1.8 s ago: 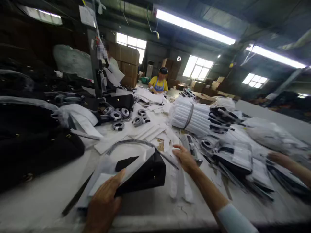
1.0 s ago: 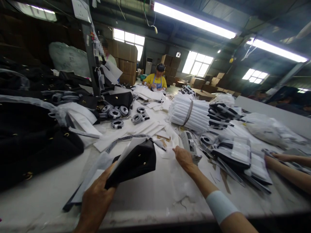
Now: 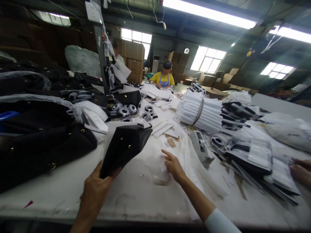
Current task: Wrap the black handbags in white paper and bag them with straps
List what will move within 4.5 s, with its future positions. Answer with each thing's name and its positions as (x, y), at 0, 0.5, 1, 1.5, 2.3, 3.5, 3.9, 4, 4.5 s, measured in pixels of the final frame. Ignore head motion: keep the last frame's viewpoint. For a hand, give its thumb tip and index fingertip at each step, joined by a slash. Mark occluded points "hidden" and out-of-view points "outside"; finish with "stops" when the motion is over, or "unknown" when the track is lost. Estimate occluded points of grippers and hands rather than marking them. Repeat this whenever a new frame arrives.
black handbag with white paper padding: (124, 148) (142, 167) (136, 158) (133, 155) (132, 154) (134, 157) (142, 169) (139, 170) (142, 170)
translucent white paper strip: (159, 170) (164, 183) (164, 183) (161, 175) (169, 211) (164, 181) (160, 203) stops
left hand: (119, 171)/(113, 165) (126, 189)/(135, 169) (125, 178)/(127, 162) (126, 173)/(124, 162) (126, 174)/(123, 164) (123, 180)/(122, 166) (123, 191)/(135, 171) (127, 194)/(142, 175) (142, 189)/(154, 176)
right hand: (167, 167)/(165, 155) (168, 178)/(168, 164) (180, 187)/(179, 174) (167, 184)/(173, 187) (166, 210)/(164, 204) (158, 167)/(158, 167) (160, 144)/(160, 141) (167, 143)/(167, 140) (165, 147)/(164, 146)

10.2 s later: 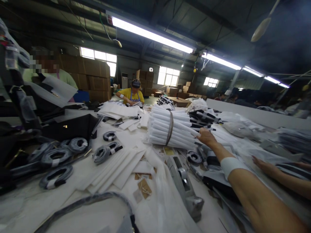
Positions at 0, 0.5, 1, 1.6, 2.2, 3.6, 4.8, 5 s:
black handbag with white paper padding: (117, 227) (117, 227) outside hidden hidden hidden hidden hidden
black strap in white foam sleeve: (186, 132) (207, 185) outside outside hidden hidden hidden hidden
right hand: (202, 143)/(202, 140) (242, 212)/(232, 198) unknown

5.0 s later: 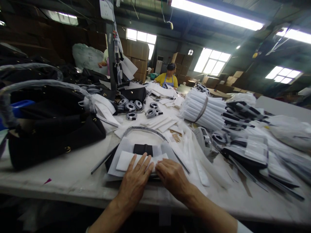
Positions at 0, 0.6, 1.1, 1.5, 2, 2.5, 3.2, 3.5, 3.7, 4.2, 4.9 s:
translucent white paper strip: (165, 202) (165, 202) (170, 214) (165, 218) (164, 184) (163, 174) (161, 166) (162, 163) stops
left hand: (150, 178)/(158, 170) (150, 180)/(160, 171) (152, 181)/(162, 171) (152, 180)/(163, 172) (150, 183)/(159, 171) (159, 190)/(164, 178) (160, 174)/(161, 175) (162, 180)/(167, 179) (166, 184)/(169, 179) stops
right hand: (162, 174)/(161, 181) (167, 191)/(162, 191) (173, 211)/(163, 207) (168, 221)/(158, 220) (169, 188)/(161, 188) (165, 184)/(162, 183) (163, 172)/(166, 174) (162, 171)/(167, 171) (168, 164)/(172, 163) (217, 146)/(218, 153) (223, 148)/(224, 153)

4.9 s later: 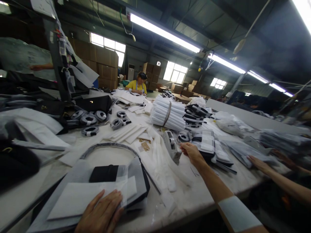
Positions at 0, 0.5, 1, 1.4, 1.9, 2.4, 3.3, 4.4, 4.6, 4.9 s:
black handbag with white paper padding: (95, 193) (95, 193) (95, 193) (95, 193) (95, 193) (99, 193) (109, 185) (110, 184) stops
translucent white paper strip: (122, 183) (122, 183) (122, 183) (122, 183) (122, 183) (115, 180) (124, 170) (125, 170) (126, 169) (127, 169)
piece of clear tape: (180, 146) (189, 167) (118, 190) (121, 185) (123, 178) hidden hidden hidden hidden hidden
left hand: (122, 216)/(127, 205) (122, 215)/(128, 205) (122, 215)/(127, 206) (122, 216)/(127, 206) (123, 216)/(126, 206) (92, 226)/(102, 202) (84, 225)/(90, 207) outside/(99, 216) outside/(101, 216) (83, 230)/(102, 210)
right hand: (184, 150)/(185, 154) (188, 169)/(193, 170) (124, 199)/(125, 194) (126, 184)/(125, 173) (126, 177)/(125, 159) (108, 224)/(104, 204) (108, 220)/(106, 197) (103, 227)/(100, 203) outside/(101, 203) (100, 228)/(101, 200)

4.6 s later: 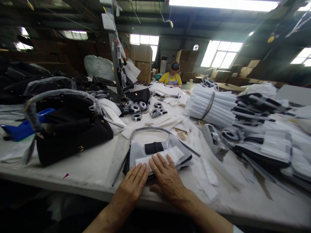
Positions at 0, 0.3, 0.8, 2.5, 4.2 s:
black handbag with white paper padding: (156, 157) (157, 156) (157, 155) (137, 144) (157, 156)
translucent white paper strip: (168, 149) (170, 149) (171, 150) (141, 138) hidden
translucent white paper strip: hidden hidden hidden (193, 152) (151, 145)
left hand: (143, 189)/(153, 176) (143, 180)/(153, 172) (143, 185)/(153, 174) (122, 165)/(116, 153) (158, 175)/(163, 167)
right hand: (153, 194)/(152, 168) (152, 184)/(152, 166) (157, 177)/(152, 168) (193, 162)/(193, 164) (154, 140)/(156, 139)

